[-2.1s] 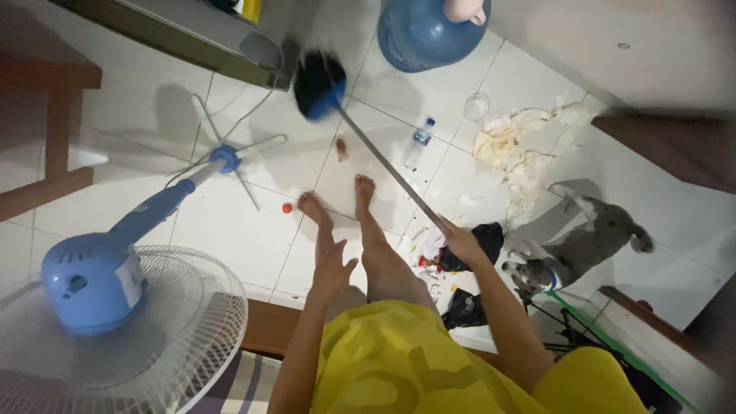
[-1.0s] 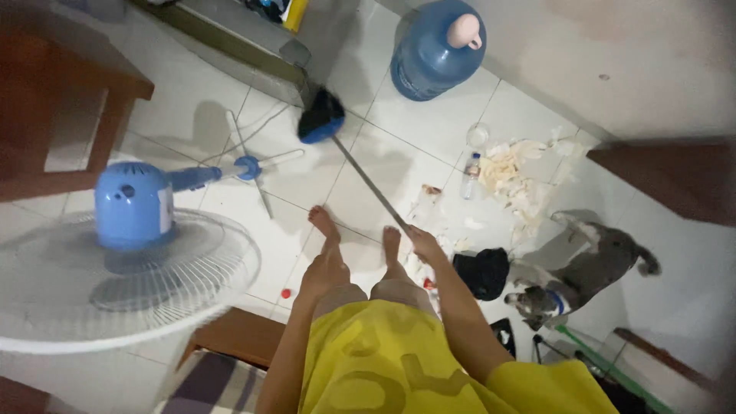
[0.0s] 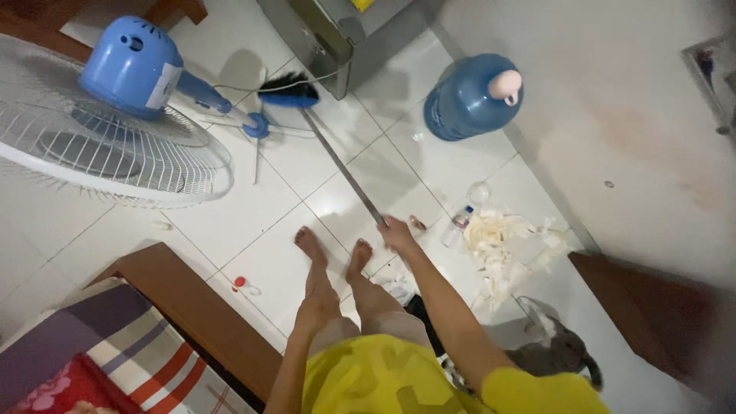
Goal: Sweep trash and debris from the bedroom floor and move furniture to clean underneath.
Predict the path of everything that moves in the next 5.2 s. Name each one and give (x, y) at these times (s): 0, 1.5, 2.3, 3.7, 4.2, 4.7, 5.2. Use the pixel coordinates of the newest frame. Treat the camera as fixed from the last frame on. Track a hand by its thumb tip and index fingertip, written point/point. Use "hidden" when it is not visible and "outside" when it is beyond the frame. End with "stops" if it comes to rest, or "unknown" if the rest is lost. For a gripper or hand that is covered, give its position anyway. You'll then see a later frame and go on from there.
blue broom with black bristles and grey handle: (331, 155) (328, 196) (331, 241) (203, 345) outside (236, 332) (272, 357)
left hand: (339, 299)/(331, 287) (340, 315)/(334, 312) (345, 313)/(333, 299) (245, 368)/(251, 363) outside (310, 359)/(306, 354) (331, 380)/(328, 376)
right hand: (381, 227)/(382, 220) (404, 242)/(398, 238) (428, 301)/(422, 284) outside/(242, 410) (276, 412)/(264, 392) (313, 375)/(310, 353) (319, 332)/(316, 314)

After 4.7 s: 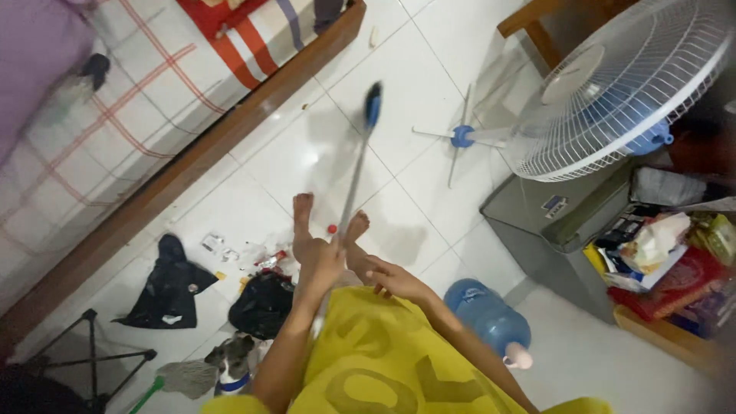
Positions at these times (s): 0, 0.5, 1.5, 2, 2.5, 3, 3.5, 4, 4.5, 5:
blue broom with black bristles and grey handle: (359, 170) (320, 199) (400, 182) (390, 174) (413, 148) (436, 118) (327, 181) (339, 162) (286, 195) (319, 155)
left hand: (340, 247)/(336, 239) (311, 266)/(306, 257) (408, 276)/(397, 244) (392, 243)/(397, 241) (401, 265)/(405, 264) (352, 249)/(358, 246) (339, 246)/(344, 244) (331, 239)/(333, 234) (344, 231)/(336, 227) (348, 200)/(352, 198)
right hand: (368, 273)/(367, 257) (396, 268)/(395, 255) (399, 243)/(398, 226) (388, 223)/(391, 221) (440, 236)/(448, 221) (430, 183)/(440, 158) (374, 261)/(372, 231) (371, 238)/(368, 210) (363, 274)/(349, 245) (352, 236)/(353, 204)

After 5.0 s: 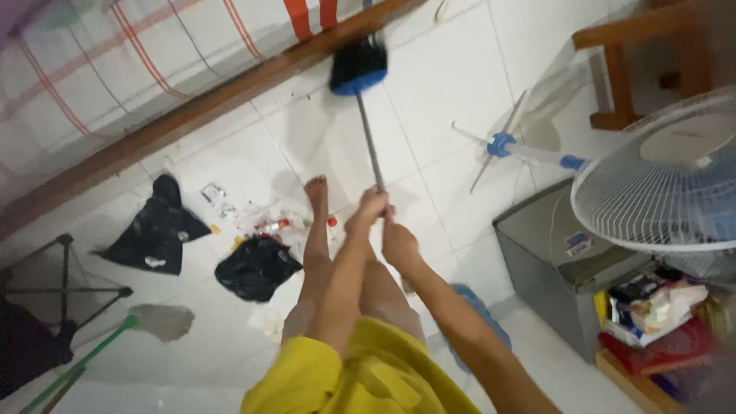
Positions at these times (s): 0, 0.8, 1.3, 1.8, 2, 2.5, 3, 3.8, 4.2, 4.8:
blue broom with black bristles and grey handle: (370, 140) (409, 180) (334, 175) (361, 200) (487, 187) (506, 175) (333, 245) (469, 185) (370, 239) (472, 191)
left hand: (387, 196)/(391, 194) (391, 251)/(390, 242) (332, 261)/(331, 255) (345, 256)/(346, 249) (357, 257)/(358, 250) (354, 265)/(353, 258) (359, 266)/(359, 258) (354, 275)/(352, 267) (365, 249)/(363, 240) (386, 192)/(386, 186)
right hand: (389, 242)/(397, 206) (450, 287)/(452, 259) (372, 274)/(378, 244) (424, 317)/(420, 289) (486, 285)/(489, 265) (500, 238)/(503, 228) (392, 306)/(382, 280) (464, 259)/(469, 247) (450, 301)/(435, 280) (459, 263)/(452, 272)

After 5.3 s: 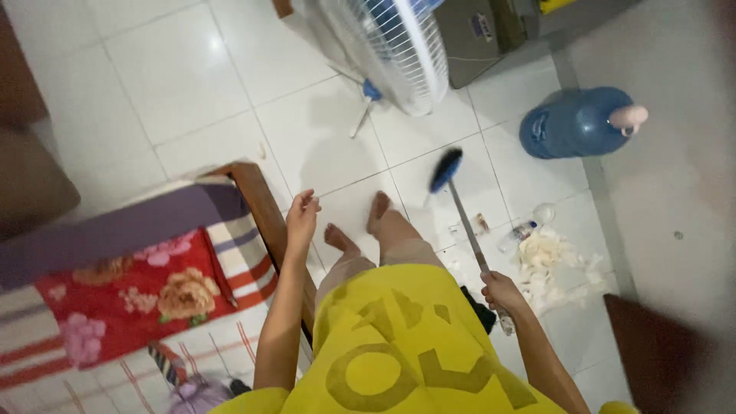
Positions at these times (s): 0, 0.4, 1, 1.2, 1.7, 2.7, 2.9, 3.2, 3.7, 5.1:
blue broom with black bristles and grey handle: (463, 221) (414, 151) (454, 178) (442, 171) (429, 136) (440, 145) (446, 183) (390, 144) (355, 52) (439, 218)
blue and white standing fan: (391, 40) (391, 40) (384, 7) outside outside outside outside outside outside outside
left hand: (316, 197)/(313, 189) (374, 125)/(356, 96) (343, 5)/outside outside outside outside unknown
right hand: (482, 273)/(480, 277) (444, 204)/(440, 215) (460, 232)/(457, 231) (438, 222)/(436, 224) (418, 207)/(424, 206) (424, 200)/(418, 196) (414, 235)/(415, 238) (375, 225)/(379, 223) (348, 110)/(344, 115) (405, 247)/(409, 253)

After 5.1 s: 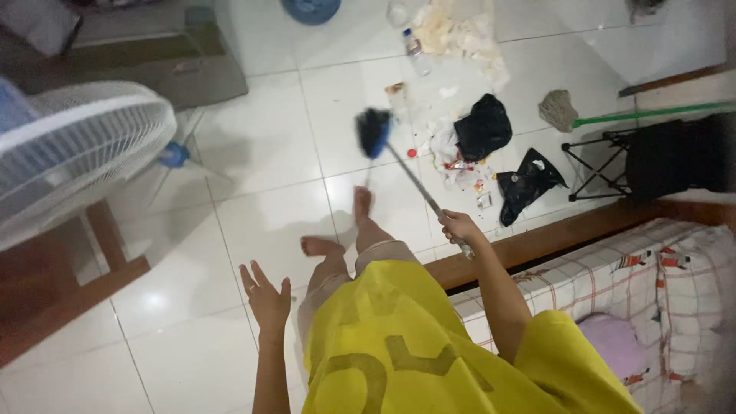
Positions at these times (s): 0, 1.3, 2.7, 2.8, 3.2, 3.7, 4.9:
blue broom with black bristles and grey handle: (409, 175) (464, 73) (409, 4) outside outside outside outside
left hand: (289, 278)/(252, 261) (365, 116)/(346, 102) (286, 44)/(276, 32) (287, 41)/(277, 32) (297, 13)/(286, 3) outside outside
right hand: (434, 219)/(437, 211) (503, 123)/(502, 116) (432, 59)/(435, 64) (436, 36)/(437, 43) (428, 19)/(423, 29) (481, 9)/(472, 20) (498, 41)/(496, 52)

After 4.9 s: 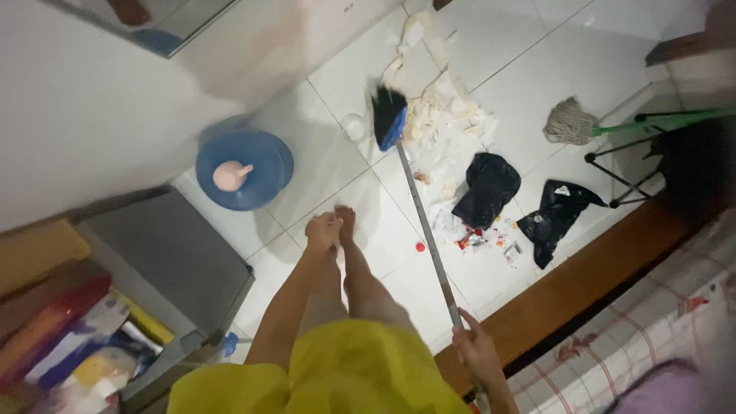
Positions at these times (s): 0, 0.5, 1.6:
blue broom with black bristles and grey handle: (419, 209) (377, 164) (392, 188)
left hand: (341, 219)/(336, 214) (344, 166)/(337, 164) (341, 158)/(339, 161)
right hand: (455, 327)/(459, 311) (401, 250)/(402, 245) (404, 263)/(404, 274)

